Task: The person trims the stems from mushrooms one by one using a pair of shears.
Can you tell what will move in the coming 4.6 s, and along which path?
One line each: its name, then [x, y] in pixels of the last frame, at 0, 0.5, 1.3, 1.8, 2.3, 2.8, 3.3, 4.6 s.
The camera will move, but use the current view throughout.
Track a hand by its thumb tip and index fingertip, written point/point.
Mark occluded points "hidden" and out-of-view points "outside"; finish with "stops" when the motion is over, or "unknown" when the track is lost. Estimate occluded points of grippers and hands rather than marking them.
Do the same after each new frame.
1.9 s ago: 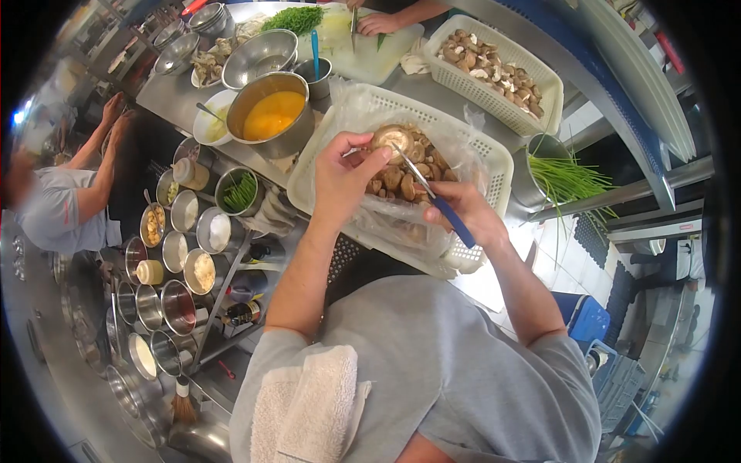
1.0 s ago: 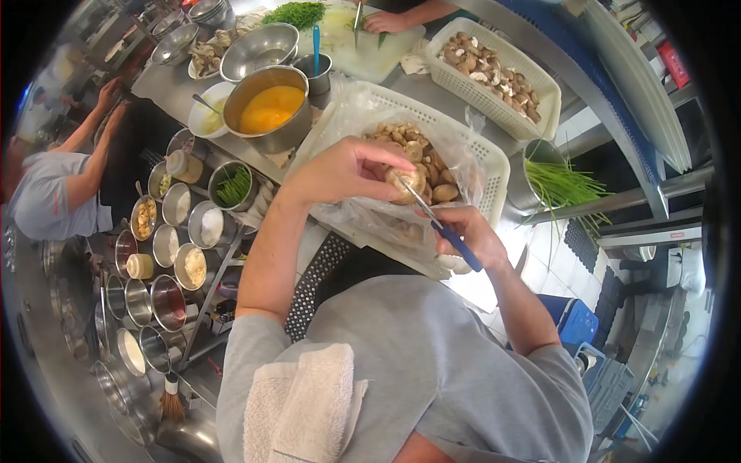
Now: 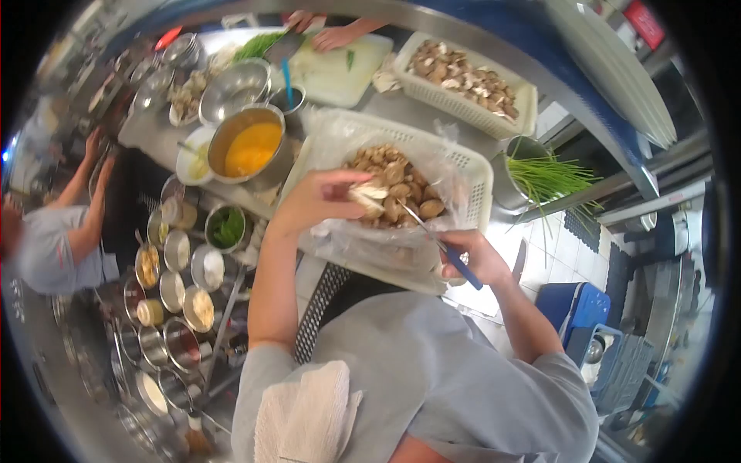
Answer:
blue-handled kitchen shears: [441, 244] [464, 220] [453, 224] [442, 226] [443, 208] [445, 210] [436, 220] [433, 192]
brown shiitake mushroom: hidden hidden hidden [370, 164] [383, 177] [392, 179] [383, 193] [367, 164]
left hand: [361, 212]/[370, 178] [461, 65]/[454, 61] [380, 178]/[384, 168] [363, 151]/[364, 147] [386, 194]/[377, 158] [392, 198]/[388, 163] [387, 207]/[390, 185] [367, 170]/[361, 148]
right hand: [437, 278]/[429, 239] [451, 234]/[451, 211] [441, 242]/[448, 217] [432, 247]/[440, 212] [450, 227]/[448, 190] [452, 228]/[449, 196] [431, 244]/[433, 215] [419, 208]/[426, 183]

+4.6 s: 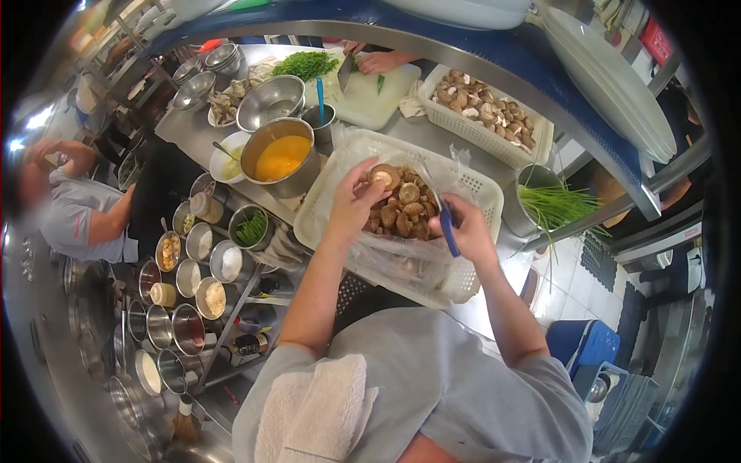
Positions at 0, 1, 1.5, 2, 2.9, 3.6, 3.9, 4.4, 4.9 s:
blue-handled kitchen shears: [442, 210] [446, 191] [434, 213] [427, 211] [435, 228] [435, 224] [448, 238] [468, 236] [465, 237]
brown shiitake mushroom: [383, 178] [408, 183] [387, 153] [398, 160] [404, 185] [405, 186] [401, 187] hidden hidden
left hand: [383, 184]/[379, 164] [405, 189]/[401, 172] [384, 162]/[374, 151] [390, 169]/[384, 156] [396, 199]/[411, 176] [395, 204]/[410, 177] [392, 201]/[406, 177] [467, 96]/[459, 88] [401, 199]/[414, 189]
right hand: [427, 222]/[436, 201] [431, 190]/[440, 169] [425, 230]/[424, 201] [415, 225]/[415, 202] [428, 246]/[421, 223] [427, 242]/[420, 223] [446, 261]/[436, 228] [455, 248]/[462, 223] [451, 251]/[459, 229]

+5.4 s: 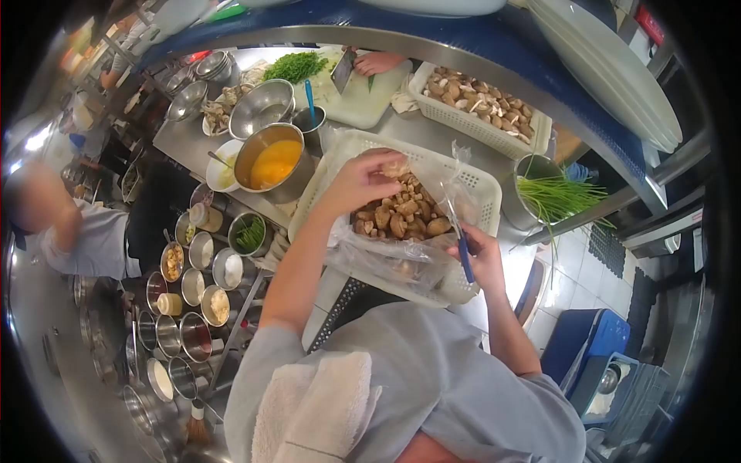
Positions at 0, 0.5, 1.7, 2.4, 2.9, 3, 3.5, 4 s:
blue-handled kitchen shears: [460, 235] [454, 242] [433, 238] [449, 232] [442, 236] stops
brown shiitake mushroom: [395, 169] [383, 186] [391, 207] [374, 197] [363, 195] [358, 188] [364, 179] [353, 184]
left hand: [396, 185]/[403, 162] [386, 203]/[384, 170] [387, 214]/[387, 206] [369, 209]/[363, 189] [363, 209]/[352, 190] [358, 201]/[354, 189] [352, 188]/[367, 174] [335, 179]/[360, 165]
right hand: [446, 253]/[455, 228] [440, 261]/[450, 229] [428, 263]/[437, 224] [433, 248]/[442, 221] [429, 258]/[440, 226] stops

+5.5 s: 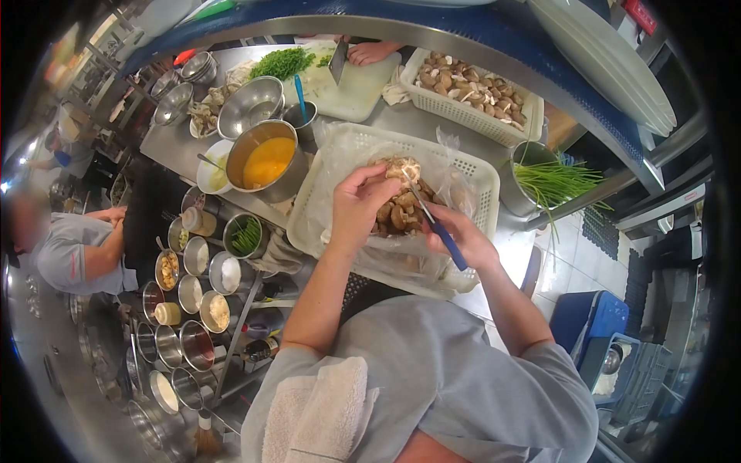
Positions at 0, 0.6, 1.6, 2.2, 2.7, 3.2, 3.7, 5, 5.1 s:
blue-handled kitchen shears: [434, 223] [430, 219] [445, 236] [464, 222] [457, 224] [444, 230] [422, 227] [433, 219] [446, 213]
brown shiitake mushroom: hidden hidden hidden hidden hidden [380, 175] [374, 182] [359, 178] [360, 177]
left hand: [393, 183]/[388, 166] [393, 185]/[385, 167] [386, 187]/[392, 162] [420, 156]/[422, 142] [376, 185]/[387, 172] [368, 175]/[380, 157] [363, 183]/[373, 172] [349, 173]/[361, 171] [346, 168]/[361, 166]
right hand: [422, 243]/[419, 207] [420, 238]/[414, 214] [436, 266]/[434, 219] [464, 245]/[448, 215] [454, 243]/[442, 216] [432, 249]/[434, 217] [417, 247]/[424, 211] [430, 245]/[440, 212] [437, 238]/[453, 206]

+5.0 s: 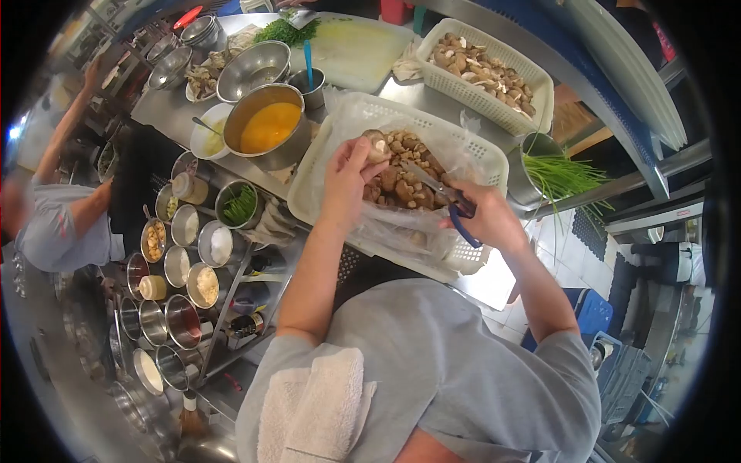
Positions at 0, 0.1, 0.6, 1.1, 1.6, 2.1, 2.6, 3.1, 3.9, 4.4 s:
blue-handled kitchen shears: [448, 197] [461, 192] [482, 176] [466, 181] [454, 179] [456, 184] [457, 187] [456, 193] [446, 204] [462, 208]
brown shiitake mushroom: [374, 147] [375, 146] [384, 148] [401, 172] [400, 163] [400, 166] [405, 172] [405, 172] [396, 175] [396, 155]
left hand: [364, 141]/[375, 140] [361, 136]/[376, 135] [379, 159]/[381, 134] [399, 183]/[403, 146] [395, 170]/[403, 152] [390, 165]/[400, 153] [398, 173]/[408, 159] [395, 167]/[408, 166] [388, 165]/[400, 163] [398, 171]/[391, 142]
right hand: [443, 223]/[455, 191] [451, 216]/[468, 185] [468, 199]/[491, 190] [474, 203]/[486, 174] [461, 198]/[478, 179] [459, 209]/[477, 192] [454, 203]/[474, 193] [449, 216]/[471, 205] [437, 222]/[459, 217] [457, 231]/[468, 228]

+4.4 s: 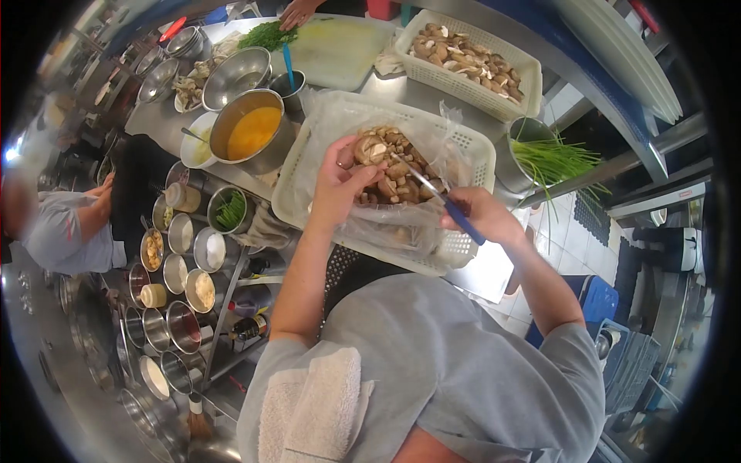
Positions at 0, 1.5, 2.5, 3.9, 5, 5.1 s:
blue-handled kitchen shears: [443, 200] [421, 207] [436, 192] [419, 200] [432, 214] [434, 214]
brown shiitake mushroom: [370, 150] [362, 144] [363, 141] [380, 147] [393, 177] [396, 177]
left hand: [373, 167]/[365, 139] [367, 165]/[350, 134] [363, 151]/[359, 128] [368, 154]/[368, 140] [381, 185]/[397, 163] [383, 186]/[404, 164]
right hand: [438, 224]/[453, 221] [413, 228]/[427, 229] [443, 204]/[421, 215] [408, 217]/[420, 217] [422, 234]/[439, 232] [424, 236]/[443, 234]

